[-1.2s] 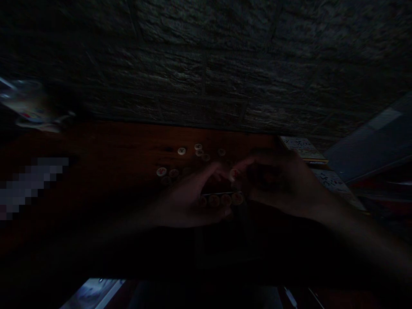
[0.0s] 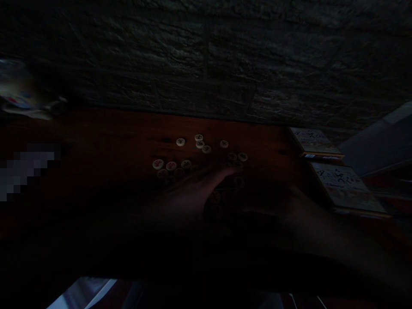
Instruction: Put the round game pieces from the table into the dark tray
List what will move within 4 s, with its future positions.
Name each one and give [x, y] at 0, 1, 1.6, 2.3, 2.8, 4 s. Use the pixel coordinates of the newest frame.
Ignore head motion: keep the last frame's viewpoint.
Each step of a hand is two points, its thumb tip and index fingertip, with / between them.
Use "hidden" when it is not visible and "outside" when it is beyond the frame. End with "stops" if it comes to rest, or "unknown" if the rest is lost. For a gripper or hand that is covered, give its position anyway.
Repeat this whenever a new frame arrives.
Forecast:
round wooden game piece with red character: [171, 166] hidden hidden [181, 151] [180, 119] [236, 154]
left hand: [234, 229]/[243, 173] [193, 137]/[200, 135] [176, 169]/[182, 159] [187, 155]/[192, 150] [188, 119]/[185, 118] [235, 156]/[235, 149]
right hand: [243, 220]/[228, 219] [249, 184]/[249, 193] [250, 172]/[250, 181] [250, 173]/[254, 184] [252, 169]/[255, 179] [229, 162]/[227, 159]

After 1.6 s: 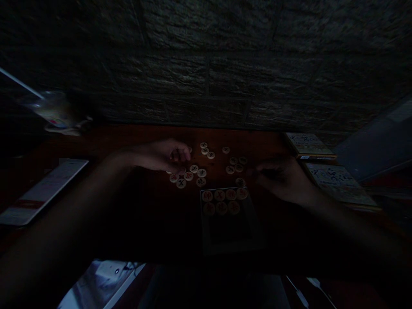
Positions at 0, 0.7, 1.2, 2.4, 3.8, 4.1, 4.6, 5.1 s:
round wooden game piece with red character: hidden [190, 157] [189, 132] [235, 157] [234, 164] [237, 168] [233, 164] [237, 165]
left hand: [185, 173]/[190, 164] [194, 160]/[198, 156] [195, 131]/[192, 130] [235, 160]/[235, 154] [241, 170]/[238, 158] [241, 176]/[240, 162] [241, 168]/[237, 157] [238, 164]/[238, 159]
right hand: [250, 173]/[250, 181] [250, 174]/[254, 184] [252, 171]/[255, 180] [230, 164]/[229, 162] [228, 172]/[233, 166] [230, 169]/[234, 170] [232, 164]/[232, 170] [227, 174]/[233, 170]

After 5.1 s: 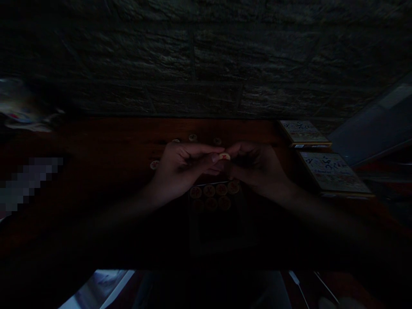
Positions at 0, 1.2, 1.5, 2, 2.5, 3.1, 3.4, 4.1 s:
left hand: [227, 156]/[227, 151] [224, 152]/[224, 147] [226, 156]/[227, 151] [229, 165]/[228, 152] [225, 152]/[223, 147] [222, 148]/[221, 147] [227, 153]/[222, 154] [231, 167]/[221, 143]
right hand: [214, 168]/[222, 163] [218, 162]/[219, 159] [214, 169]/[221, 162] [218, 157]/[222, 165] [219, 159]/[221, 158] [219, 159]/[218, 150] [217, 167]/[217, 150] [221, 168]/[215, 152]

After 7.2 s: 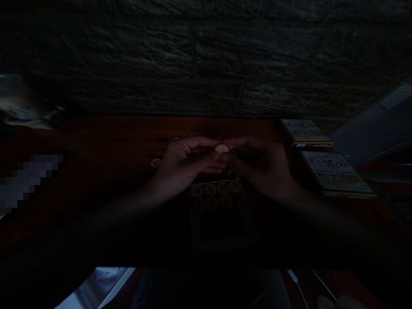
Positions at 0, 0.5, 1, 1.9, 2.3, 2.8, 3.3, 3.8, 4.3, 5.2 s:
left hand: [226, 152]/[225, 145] [232, 155]/[227, 154] [230, 152]/[225, 152] [226, 148]/[222, 157] [226, 153]/[225, 158] [232, 157]/[227, 157] [225, 152]/[231, 154] [224, 151]/[229, 146] [223, 153]/[225, 140] [230, 160]/[230, 157]
right hand: [221, 158]/[222, 146] [221, 157]/[224, 151] [224, 151]/[222, 152] [222, 154]/[219, 154] [219, 167]/[222, 154] [222, 152]/[222, 158] [218, 169]/[215, 148] [218, 169]/[215, 147] [222, 165]/[222, 154] [254, 203]/[241, 198]

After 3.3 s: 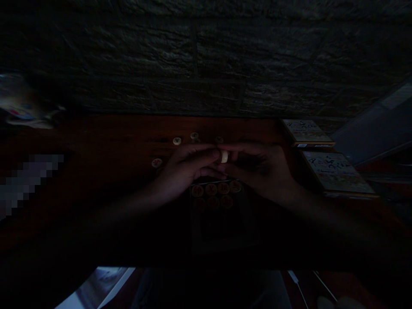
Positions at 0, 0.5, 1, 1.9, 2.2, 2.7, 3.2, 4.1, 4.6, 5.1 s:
round wooden game piece with red character: [224, 156] [222, 155] [224, 154] hidden hidden hidden hidden [238, 200] stops
left hand: [225, 152]/[231, 154] [224, 151]/[229, 147] [224, 153]/[226, 140] [231, 160]/[231, 157] [229, 162]/[230, 158] [227, 165]/[231, 161] [227, 165]/[233, 161] [227, 162]/[229, 158] [200, 129]/[203, 129] [173, 142]/[176, 138]
right hand: [219, 169]/[215, 148] [219, 169]/[216, 147] [223, 165]/[223, 154] [255, 203]/[242, 199] [252, 209]/[238, 203] [257, 210]/[238, 207] [262, 205]/[248, 217] [256, 179]/[251, 190] [249, 154]/[247, 162] [220, 135]/[218, 143]

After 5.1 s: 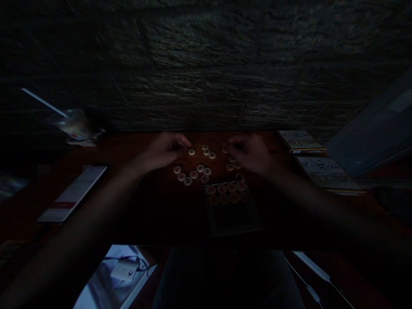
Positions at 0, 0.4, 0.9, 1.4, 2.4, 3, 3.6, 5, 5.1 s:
round wooden game piece with red character: [177, 170] [178, 170] [179, 160] [232, 148] [237, 159] [240, 162] [237, 159] [238, 164] [238, 163]
left hand: [190, 153]/[192, 151] [178, 172]/[185, 170] [184, 163]/[182, 164] [239, 148]/[236, 142] [241, 164]/[238, 154] [242, 163]/[241, 155] [243, 165]/[241, 155] [243, 163]/[245, 159] [242, 159]/[243, 157]
right hand: [227, 146]/[225, 153] [234, 151]/[231, 157] [231, 153]/[227, 157] [239, 143]/[236, 152] [234, 161]/[237, 165] [236, 161]/[239, 165] [236, 164]/[236, 164] [236, 160]/[240, 168] [235, 160]/[239, 168]

